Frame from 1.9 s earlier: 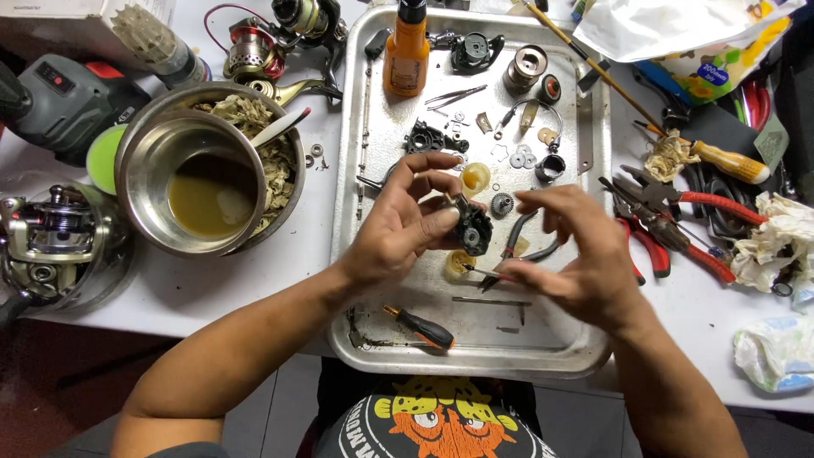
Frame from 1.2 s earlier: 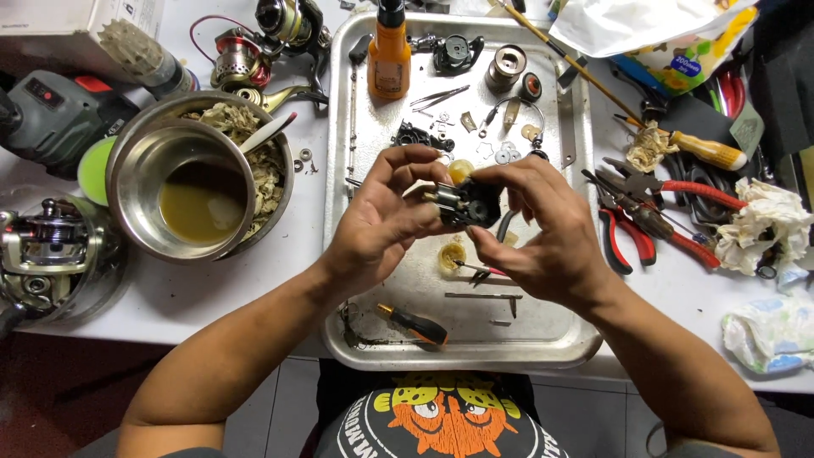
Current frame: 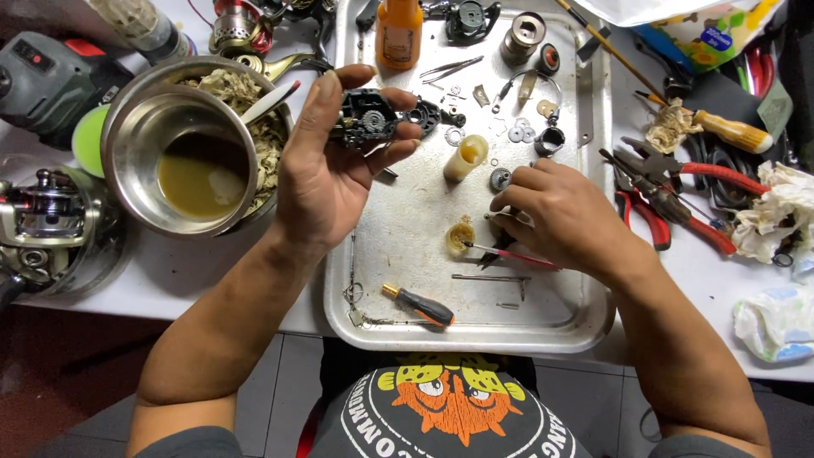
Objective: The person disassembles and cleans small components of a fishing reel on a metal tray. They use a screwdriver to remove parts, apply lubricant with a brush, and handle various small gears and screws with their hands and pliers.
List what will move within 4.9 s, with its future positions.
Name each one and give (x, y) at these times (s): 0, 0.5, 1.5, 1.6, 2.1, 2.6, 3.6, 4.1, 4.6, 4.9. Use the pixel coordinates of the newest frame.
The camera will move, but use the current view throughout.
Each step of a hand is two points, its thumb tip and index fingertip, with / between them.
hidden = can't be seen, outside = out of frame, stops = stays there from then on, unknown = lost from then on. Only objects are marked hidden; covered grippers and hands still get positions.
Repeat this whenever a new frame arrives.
black fishing reel body: (365, 120) (393, 137) (436, 213) (435, 212) (447, 217) (456, 210) (445, 225) (425, 182) (369, 135) (346, 123)
left hand: (333, 87)/(366, 78) (379, 118)/(396, 100) (482, 231)/(484, 207) (481, 232)/(485, 199) (492, 248)/(493, 201) (445, 166)/(488, 188) (491, 233)/(497, 235) (434, 174)/(443, 180) (356, 112)/(370, 109) (331, 99)/(342, 94)
right hand: (496, 219)/(499, 211) (500, 212)/(504, 209) (493, 231)/(488, 227) (496, 233)/(487, 230) (498, 255)/(494, 253) (510, 215)/(508, 216) (503, 232)/(494, 222) (625, 156)/(594, 180) (634, 147)/(621, 145) (578, 155)/(583, 159)

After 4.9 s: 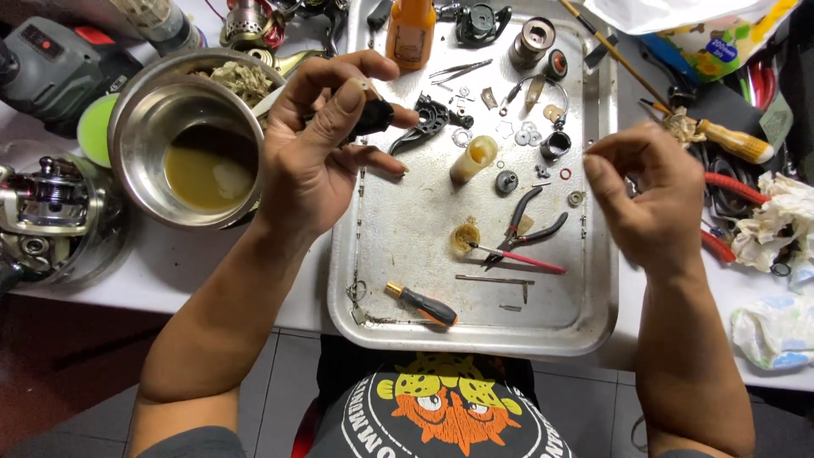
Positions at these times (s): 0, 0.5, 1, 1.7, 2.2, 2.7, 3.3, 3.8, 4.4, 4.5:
black fishing reel body: (366, 116) (383, 127) (393, 123) (394, 122) (401, 129) (393, 131) (431, 180) (433, 191) stops
yellow screwdriver with orange shaft: (711, 131) (711, 131) (711, 131) (711, 131) (718, 122) (762, 118) (598, 196) (583, 200) stops
left hand: (353, 91)/(364, 87) (365, 101)/(383, 103) (379, 105)/(389, 104) (374, 100)/(388, 107) (384, 113)/(397, 117) (381, 114)/(394, 119) (448, 180)/(450, 188) (461, 200)/(466, 208) stops
right hand: (589, 159)/(593, 162) (664, 130)/(653, 111) (720, 137)/(719, 78) outside (716, 133)/(731, 111) (758, 139)/(776, 125) (587, 215)/(600, 192) (573, 224)/(578, 197) (577, 220)/(586, 206) (579, 220)/(588, 205)

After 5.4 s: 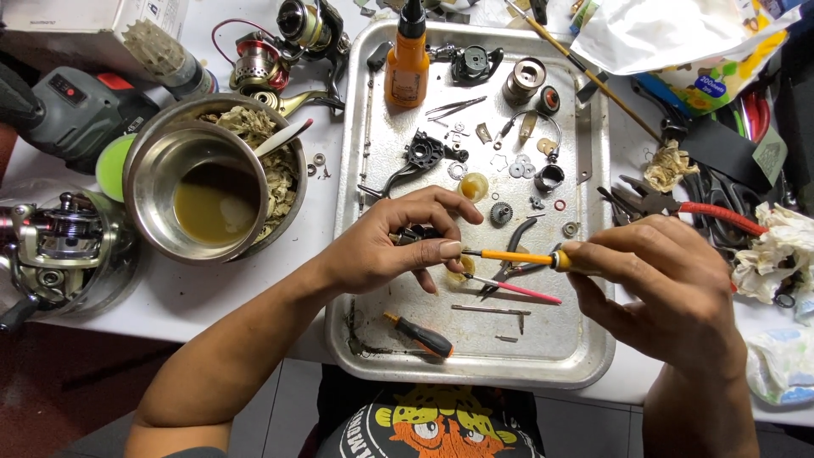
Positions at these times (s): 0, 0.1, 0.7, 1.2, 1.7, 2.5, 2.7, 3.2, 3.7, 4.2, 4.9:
black fishing reel body: (418, 235) (420, 238) (421, 239) (416, 238) (416, 233) (427, 215) (427, 213) (432, 217) (434, 223) (437, 226) (438, 228)
yellow screwdriver with orange shaft: (560, 261) (559, 264) (550, 264) (554, 262) (548, 258) (544, 249) (543, 246) (531, 243) (528, 244) (526, 249) (524, 250)
left hand: (455, 252)/(452, 256) (456, 254)/(458, 260) (456, 257)/(457, 261) (453, 256)/(455, 259) (454, 245)/(454, 246) (428, 241)/(448, 211) (419, 248)/(448, 195) (435, 253)/(462, 174) (441, 261)/(468, 179) stops
right hand: (565, 266)/(567, 248) (567, 271)/(561, 252) (566, 277)/(550, 252) (566, 275)/(554, 249) (557, 270)/(548, 247) (549, 261)/(549, 236) (547, 257)/(549, 232) (540, 254)/(540, 234) (534, 257)/(535, 235) (522, 269)/(532, 238) (515, 268)/(532, 247)

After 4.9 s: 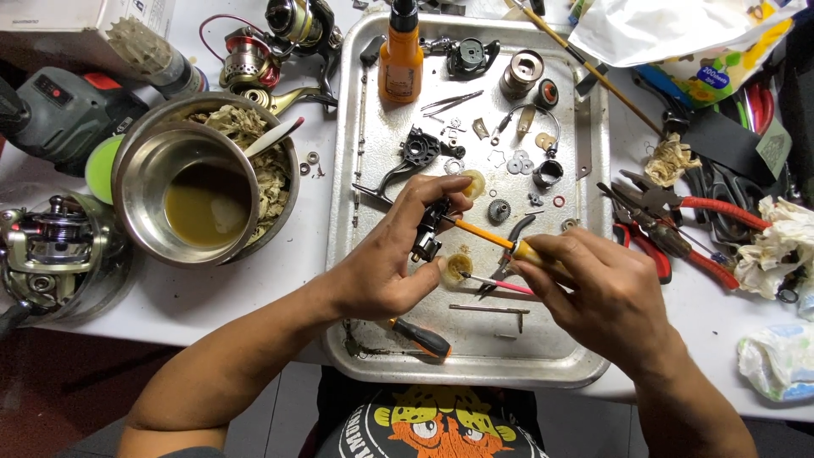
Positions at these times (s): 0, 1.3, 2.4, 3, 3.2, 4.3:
black fishing reel body: (431, 229) (431, 247) (432, 245) (437, 241) stops
yellow screwdriver with orange shaft: (520, 249) (517, 267) (516, 264) (517, 261) (516, 263) (576, 251)
left hand: (434, 265)/(465, 183) (432, 280)/(470, 205) (444, 269)/(464, 194) (448, 272)/(464, 185) (448, 268)/(465, 191) (429, 268)/(451, 159)
right hand: (511, 268)/(529, 246) (521, 261)/(510, 280) (518, 257)/(499, 255) (505, 286)/(513, 245) (504, 280)/(510, 257) (541, 266)/(545, 243)

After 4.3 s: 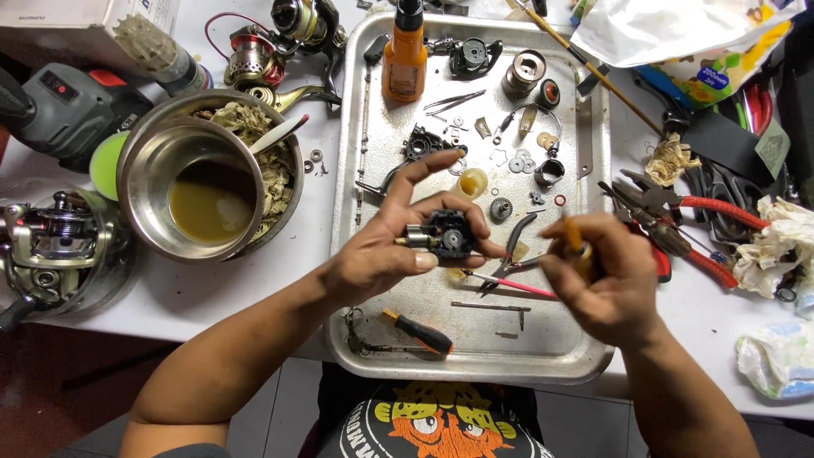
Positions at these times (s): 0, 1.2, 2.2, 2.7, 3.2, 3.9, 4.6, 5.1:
black fishing reel body: (445, 235) (457, 274) (457, 277) (460, 280) (459, 281) (458, 286) (460, 273) (451, 254)
yellow screwdriver with orange shaft: (577, 248) (535, 272) (535, 267) (516, 326) (518, 323) (504, 322) (601, 256) (659, 187)
left hand: (433, 263)/(455, 156) (441, 288)/(491, 202) (441, 288)/(493, 206) (447, 293)/(492, 205) (448, 297)/(495, 205) (454, 311)/(498, 207) (442, 283)/(491, 187) (421, 266)/(478, 176)
right hand: (543, 264)/(547, 240) (511, 281)/(521, 253) (507, 274)/(525, 251) (489, 305)/(471, 291) (483, 298)/(478, 279) (480, 295)/(478, 293) (559, 231)/(552, 220) (618, 184)/(633, 169)

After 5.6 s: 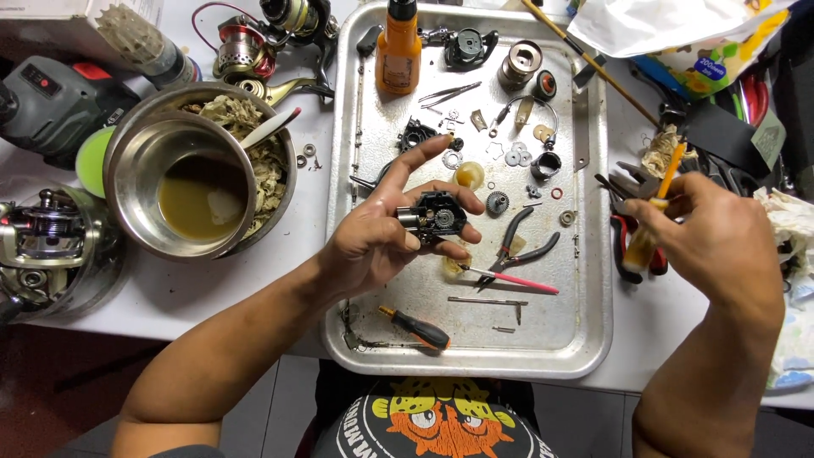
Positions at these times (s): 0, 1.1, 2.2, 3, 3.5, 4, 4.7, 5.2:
black fishing reel body: (435, 216) (469, 273) (457, 188) (443, 182) (434, 180) (398, 155) (400, 248) (394, 261)
yellow screwdriver with orange shaft: (656, 206) (621, 231) stops
left hand: (409, 247)/(447, 144) (449, 298)/(485, 180) (430, 198)/(448, 168) (416, 188)/(425, 160) (403, 185)/(430, 153) (375, 146)/(384, 108) (416, 267)/(408, 244) (398, 263)/(405, 221)
right hand: (626, 202)/(660, 211) (461, 295)/(477, 239) (569, 214)/(585, 179) (646, 176)/(647, 177) (624, 167)/(626, 161) (596, 171)/(604, 166) (556, 191)/(576, 167) (457, 195)/(460, 164)

